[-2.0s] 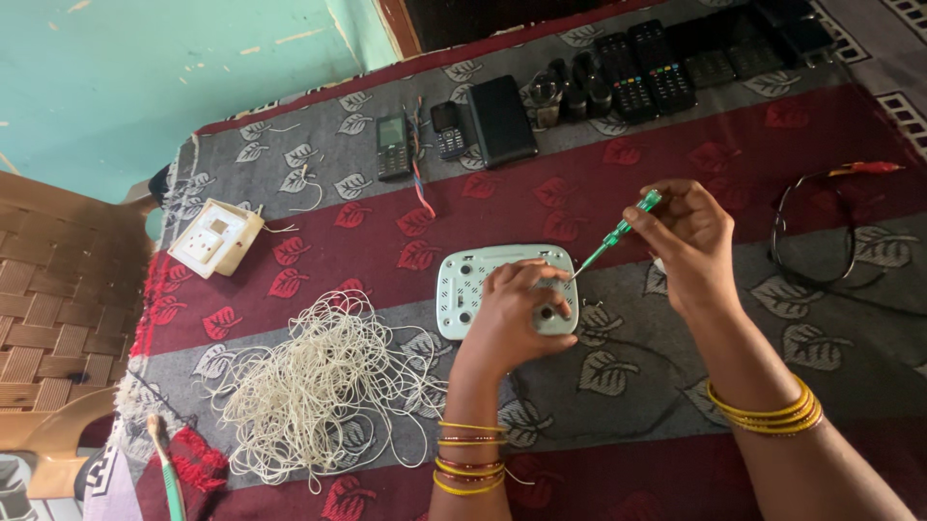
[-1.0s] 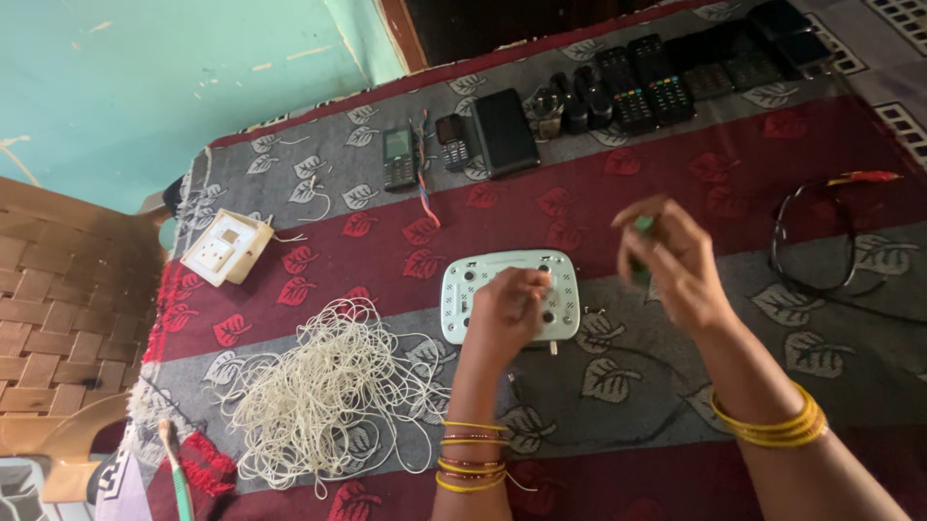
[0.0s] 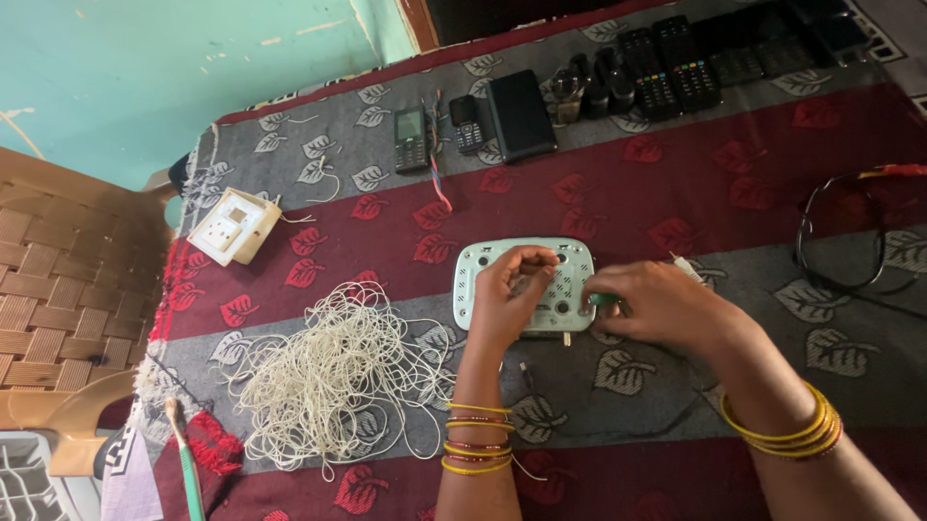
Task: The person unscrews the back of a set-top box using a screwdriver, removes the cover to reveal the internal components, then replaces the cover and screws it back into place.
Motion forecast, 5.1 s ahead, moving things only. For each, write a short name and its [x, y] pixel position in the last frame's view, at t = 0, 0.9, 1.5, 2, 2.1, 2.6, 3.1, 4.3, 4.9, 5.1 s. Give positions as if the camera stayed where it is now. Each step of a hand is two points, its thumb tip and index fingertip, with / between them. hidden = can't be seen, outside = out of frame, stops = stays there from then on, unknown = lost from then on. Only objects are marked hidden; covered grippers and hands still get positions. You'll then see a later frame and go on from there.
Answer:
green screwdriver: [598, 300] [600, 304] [601, 305] [597, 304] [595, 305] [590, 310] [637, 248] [600, 289] [607, 289] [609, 291]
left hand: [550, 269]/[551, 255] [566, 293]/[565, 272] [562, 286]/[561, 270] [561, 284]/[562, 270] [560, 283]/[561, 269] [559, 283]/[559, 269] [584, 327]/[583, 317] [563, 311]/[566, 292] [561, 310]/[570, 291] [563, 306]/[575, 274]
right hand: [599, 322]/[579, 299] [593, 314]/[578, 304] [603, 324]/[587, 306] [605, 320]/[580, 295] [607, 320]/[575, 291] [601, 327]/[571, 301] [640, 221]/[631, 206] [592, 267]/[594, 271] [599, 266]/[598, 265] [595, 293]/[602, 284]

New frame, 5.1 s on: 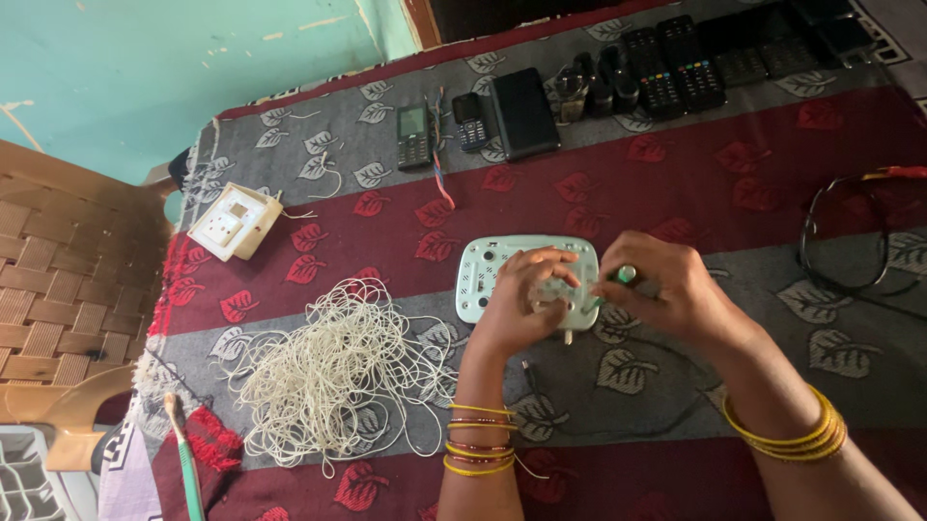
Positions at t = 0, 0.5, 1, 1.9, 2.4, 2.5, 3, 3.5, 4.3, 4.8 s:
pale green set-top box: [527, 284] [514, 273] stops
green screwdriver: [608, 288] [625, 232] [629, 233] [632, 275] [630, 286] [628, 288] [619, 298] [626, 302] [631, 292] [634, 295]
left hand: [562, 304]/[575, 272] [586, 299]/[569, 260] [581, 301]/[572, 285] [542, 274]/[550, 252] [550, 277]/[561, 249] [551, 277]/[562, 247] [562, 280]/[571, 248] [569, 284]/[571, 269] stops
right hand: [594, 290]/[601, 282] [635, 228]/[635, 223] [639, 225]/[639, 220] [639, 284]/[642, 266] [637, 297]/[636, 282] [636, 297]/[634, 285] [633, 320]/[632, 303] [630, 315]/[628, 294] [634, 304]/[634, 282] [635, 306]/[634, 286]

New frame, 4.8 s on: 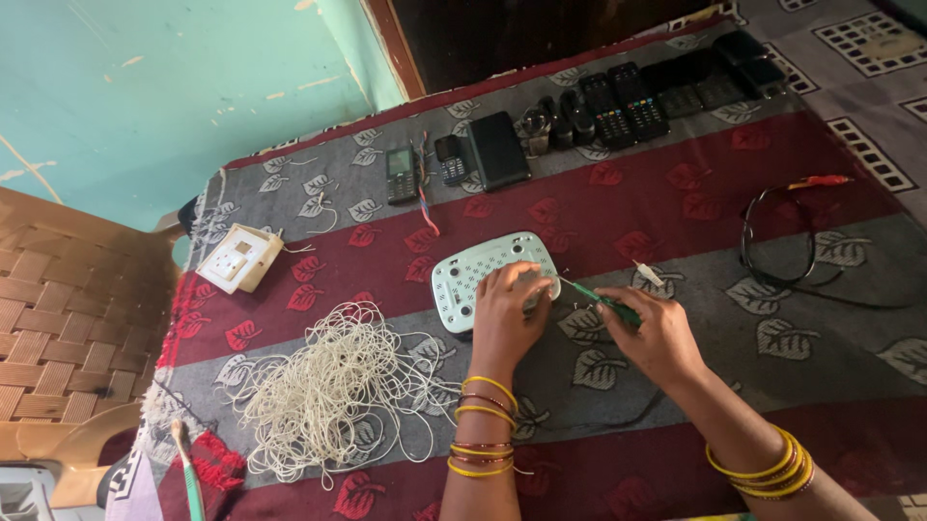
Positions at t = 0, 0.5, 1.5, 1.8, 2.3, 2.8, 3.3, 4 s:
green screwdriver: [600, 300] [601, 300] [601, 300] [623, 263] [603, 232] [587, 254] [577, 261] [605, 274]
left hand: [546, 296]/[547, 283] [547, 296]/[542, 291] [546, 299]/[545, 283] [548, 300]/[546, 288] [560, 312]/[547, 287] [557, 306]/[538, 290] [556, 309]/[535, 293] [533, 284]/[521, 267]
right hand: [601, 310]/[599, 292] [603, 309]/[601, 291] [605, 310]/[608, 295] [624, 274]/[628, 261] [606, 223]/[600, 225] [587, 244]/[586, 247] [575, 254]/[575, 258] [611, 275]/[607, 272]

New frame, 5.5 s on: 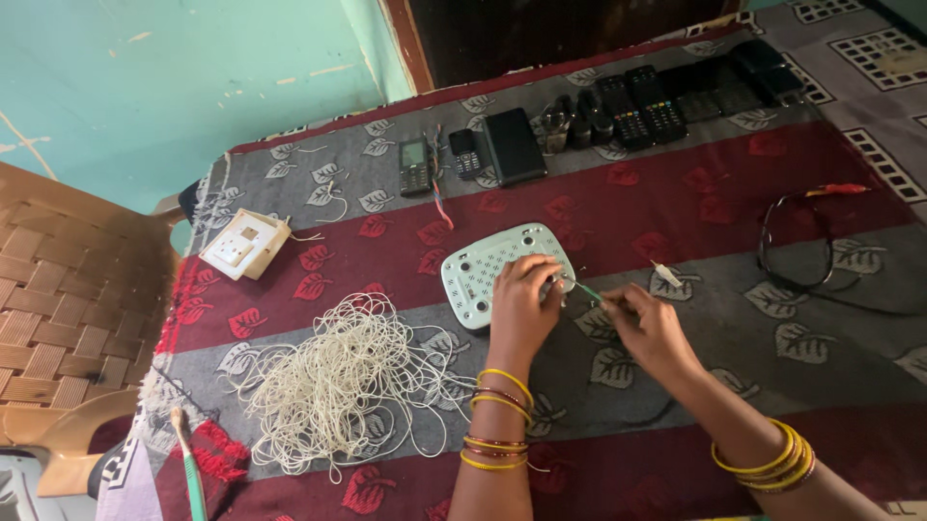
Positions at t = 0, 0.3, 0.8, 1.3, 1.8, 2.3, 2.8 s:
pale green set-top box: [507, 276] [507, 276] [515, 273] [517, 275] [538, 272] stops
green screwdriver: [597, 297] [602, 291] [612, 291] [613, 285] [623, 285] [612, 294] [608, 307]
left hand: [561, 287]/[558, 269] [562, 287]/[561, 270] [564, 294]/[564, 283] [565, 295]/[565, 283] [542, 312]/[538, 301] [544, 320]/[532, 311] [520, 307]/[516, 286]
right hand: [606, 307]/[604, 297] [609, 304]/[602, 295] [610, 298]/[606, 285] [615, 293]/[613, 279] [621, 287]/[618, 273] [607, 297]/[604, 283] [603, 319]/[597, 297]

